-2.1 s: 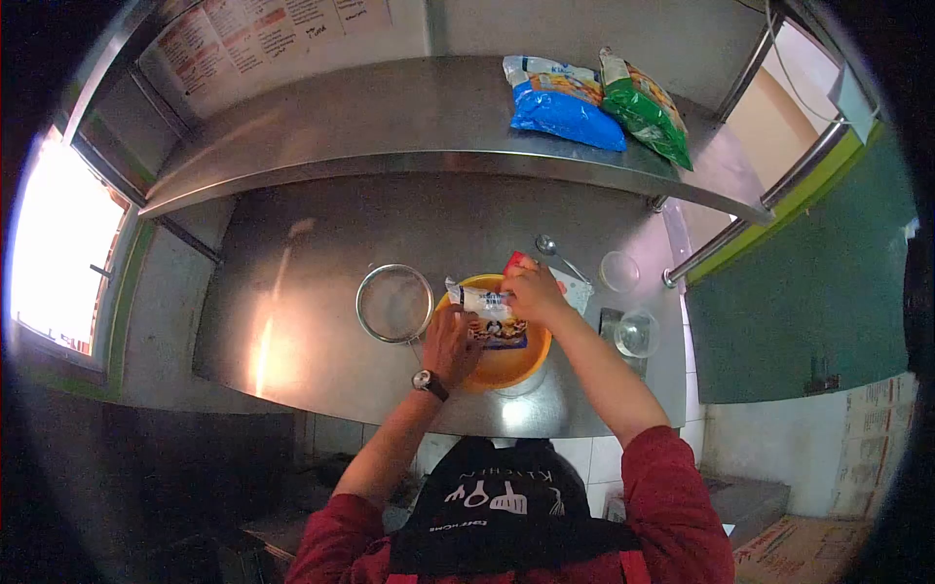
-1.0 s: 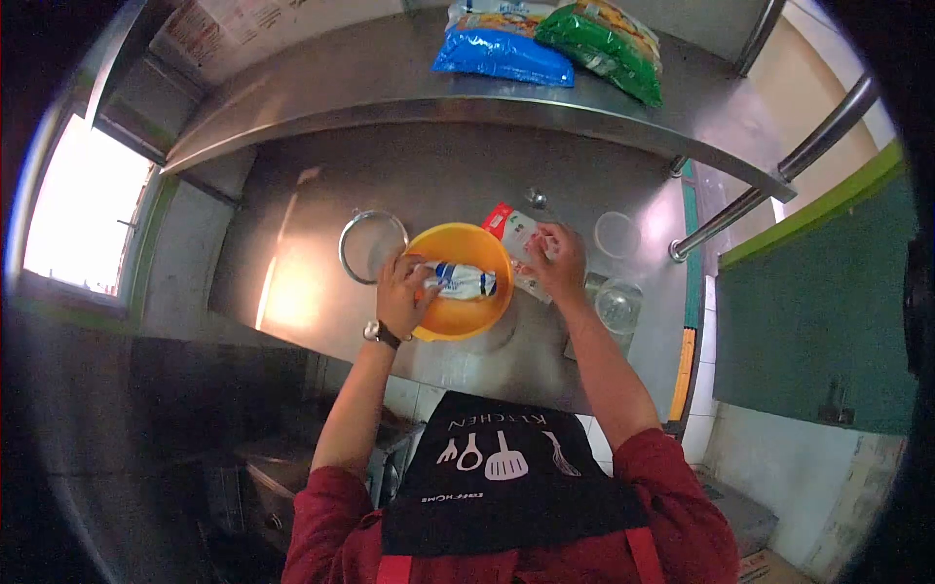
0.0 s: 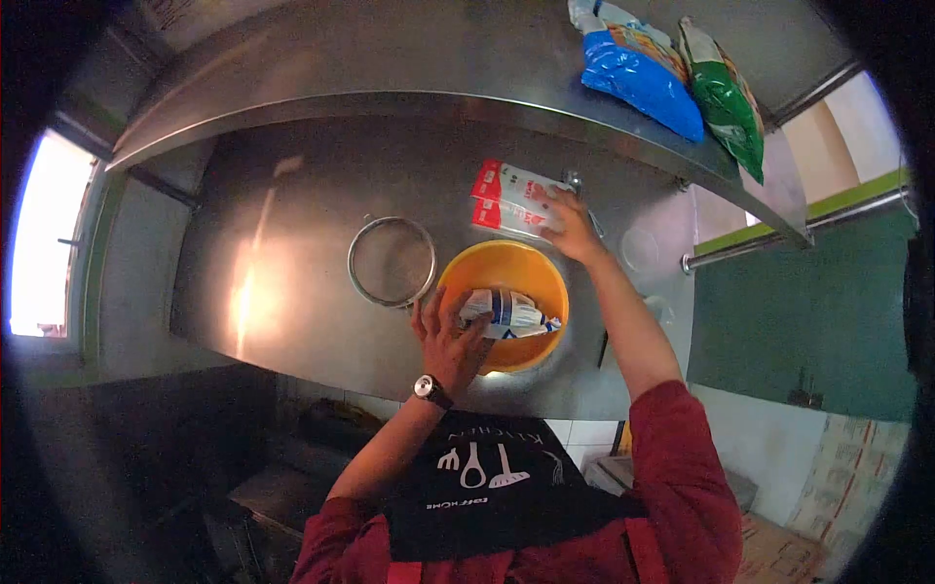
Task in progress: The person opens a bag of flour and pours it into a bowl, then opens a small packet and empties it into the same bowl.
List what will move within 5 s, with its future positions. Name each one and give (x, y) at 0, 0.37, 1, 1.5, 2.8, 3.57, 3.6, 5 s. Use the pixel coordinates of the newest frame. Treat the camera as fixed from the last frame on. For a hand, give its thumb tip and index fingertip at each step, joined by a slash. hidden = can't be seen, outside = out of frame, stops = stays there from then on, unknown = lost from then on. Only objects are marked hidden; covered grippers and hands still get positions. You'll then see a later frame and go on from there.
white and blue flour bag: (505, 314) (513, 300) (524, 292) (531, 320) (534, 329) (513, 326) (512, 326) (491, 327)
left hand: (487, 336)/(483, 318) (488, 302)/(491, 288) (492, 293)/(488, 294) (505, 335)/(509, 318) (527, 338)/(513, 325) (502, 337)/(509, 314) (498, 336)/(506, 314) (489, 300)/(488, 302)
right hand: (543, 231)/(534, 202) (568, 339)/(573, 329) (544, 354)/(554, 340) (642, 342)/(676, 327) (564, 327)/(565, 309) (532, 315)/(526, 305) (530, 315)/(526, 304) (516, 314)/(507, 309)

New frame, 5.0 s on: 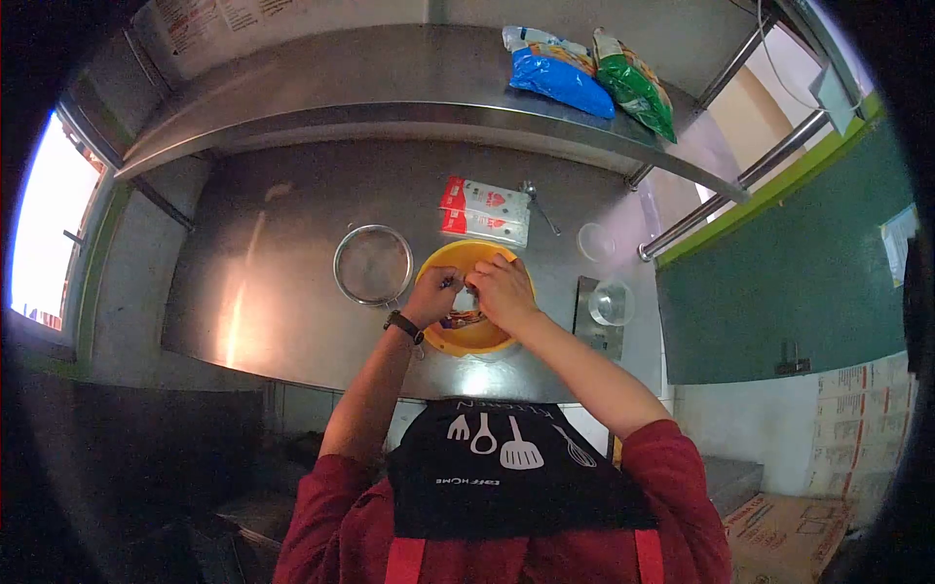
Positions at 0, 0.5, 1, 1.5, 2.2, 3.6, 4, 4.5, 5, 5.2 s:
white and blue flour bag: (463, 304) (464, 303) (463, 302) (471, 296) (477, 294) (474, 296) (482, 293) (491, 289) (492, 294) (487, 297)
left hand: (460, 281)/(459, 284) (461, 282)/(461, 275) (461, 284)/(463, 281) (463, 285)/(462, 278) (475, 270)/(473, 270) (475, 280)/(478, 271) (474, 280)/(474, 269) (481, 289)/(484, 276) (480, 278)/(473, 268) (468, 288)/(457, 281)
right hand: (484, 289)/(476, 284) (481, 289)/(474, 281) (476, 287)/(472, 280) (487, 278)/(483, 265) (498, 269)/(497, 261) (488, 278)/(483, 268) (491, 278)/(487, 266) (485, 273)/(477, 268) (511, 279)/(502, 270) (515, 288)/(508, 276)

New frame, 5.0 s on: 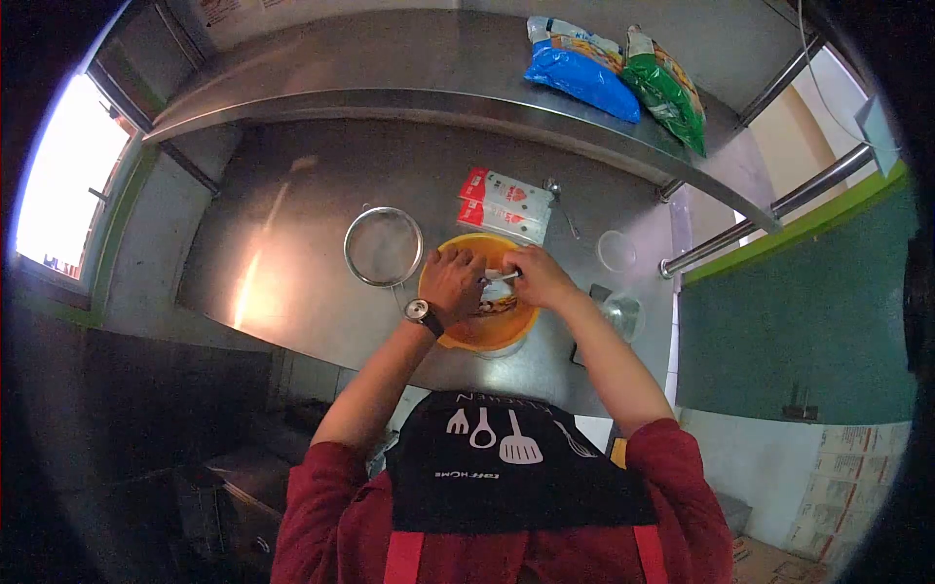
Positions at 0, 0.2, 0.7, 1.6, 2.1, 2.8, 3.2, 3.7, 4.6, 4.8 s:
white and blue flour bag: (494, 292) (487, 295) (487, 297) (468, 303) (465, 301) (468, 303) (461, 303) (470, 306) stops
left hand: (482, 274)/(476, 263) (468, 283)/(459, 275) (459, 287)/(455, 286) (465, 296)/(459, 277) (465, 307)/(467, 285) (459, 289)/(453, 275) (463, 292)/(458, 284) (466, 298)/(462, 287) (467, 300)/(473, 280) (468, 304)/(473, 283)
right hand: (516, 279)/(508, 269) (519, 289)/(513, 276) (518, 295)/(520, 288) (477, 288)/(476, 282) (473, 294)/(476, 291) (458, 286)/(460, 280) (459, 282)/(465, 281) (471, 291)/(473, 283) (474, 290)/(479, 286) (490, 291)/(494, 285)

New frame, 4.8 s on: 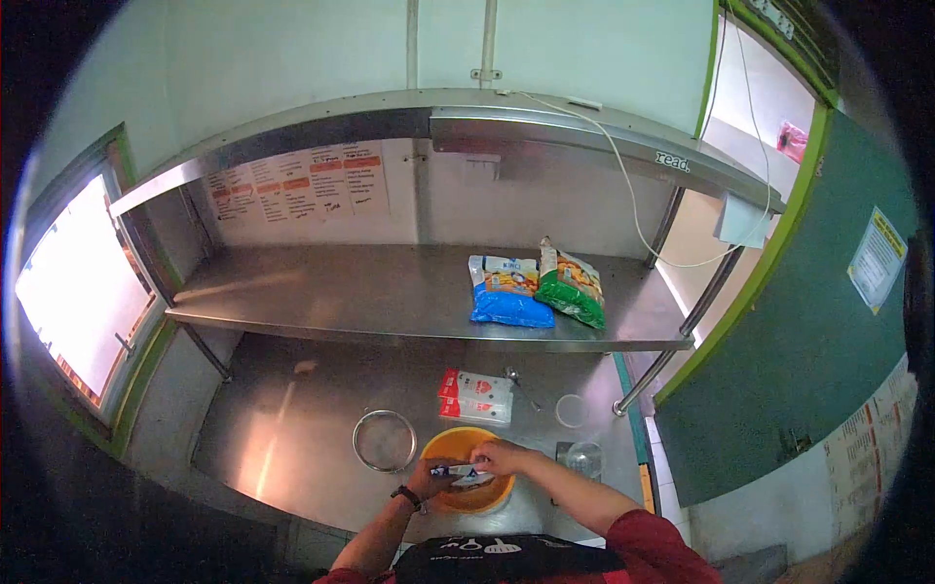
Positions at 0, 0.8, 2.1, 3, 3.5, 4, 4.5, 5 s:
white and blue flour bag: (465, 474) (459, 474) (481, 469) (471, 466) (471, 466) (466, 465) (467, 455) (468, 455)
left hand: (458, 477)/(459, 462) (458, 473)/(461, 461) (486, 466)/(473, 460) (464, 458)/(462, 454) (465, 456)/(463, 456) (456, 456)/(454, 454) (454, 433)/(455, 436) (454, 426)/(459, 431)
right hand: (473, 465)/(475, 461) (476, 461)/(478, 459) (493, 456)/(489, 451) (487, 446)/(480, 443) (491, 456)/(488, 446) (494, 457)/(493, 451) (493, 437)/(495, 421) (492, 440)/(494, 416)

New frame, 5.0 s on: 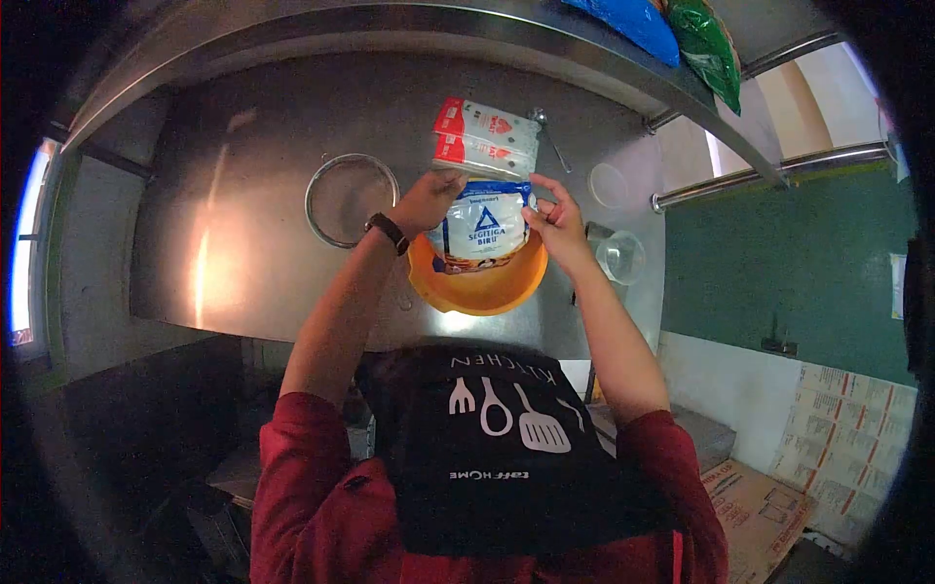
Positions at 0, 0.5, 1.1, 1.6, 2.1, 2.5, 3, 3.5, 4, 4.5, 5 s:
white and blue flour bag: (484, 226) (481, 227) (485, 229) (484, 230) (486, 231) (484, 230) (482, 232) (485, 234) (496, 229) (505, 235) (494, 225)
left hand: (466, 179)/(472, 187) (466, 192)/(467, 192) (510, 223)/(521, 196) (518, 213)/(521, 190) (519, 210)/(523, 197) (518, 208)/(523, 196) (516, 196)/(521, 193) (517, 203)/(522, 196) (497, 230)/(500, 195) (479, 231)/(478, 201) (472, 229)/(478, 194)
right hand: (523, 208)/(529, 171) (522, 207)/(527, 177) (523, 219)/(529, 181) (527, 229)/(539, 201) (511, 222)/(531, 186) (529, 226)/(537, 197) (520, 235)/(495, 214) (533, 237)/(526, 229) (555, 211)/(552, 201) (330, 159)/(316, 159) outside

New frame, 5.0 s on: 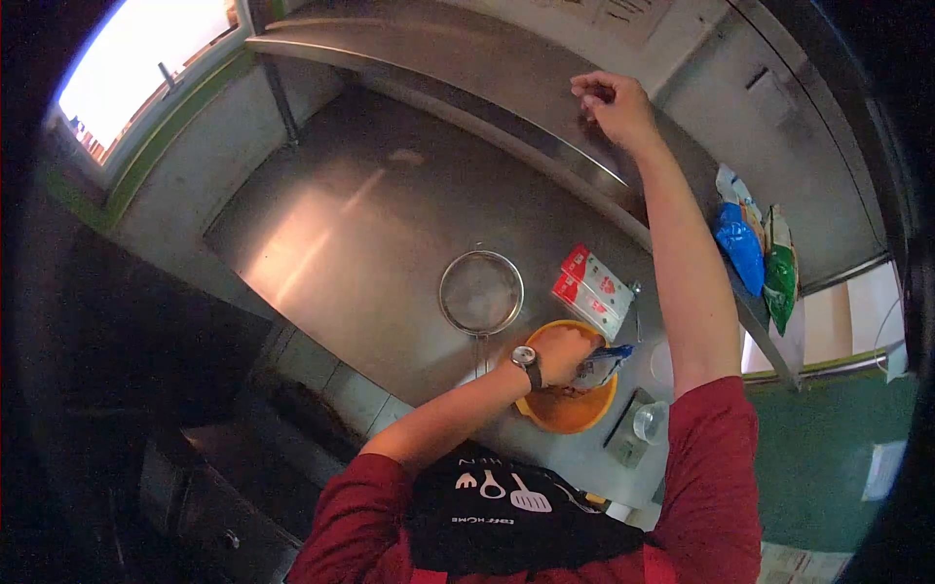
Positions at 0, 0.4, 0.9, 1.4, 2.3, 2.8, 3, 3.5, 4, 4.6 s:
white and blue flour bag: (595, 368) (589, 365) (579, 360) stops
left hand: (578, 364)/(593, 340) (588, 358)/(600, 337) (597, 347)/(608, 337) stops
right hand: (585, 95)/(572, 80) (607, 98)/(600, 79) (637, 347)/(642, 344) (591, 380)/(596, 375) (596, 372)/(597, 368) (717, 181)/(725, 188) (628, 115)/(641, 112) (656, 219)/(663, 210) (581, 367)/(587, 359) (642, 340)/(647, 339)

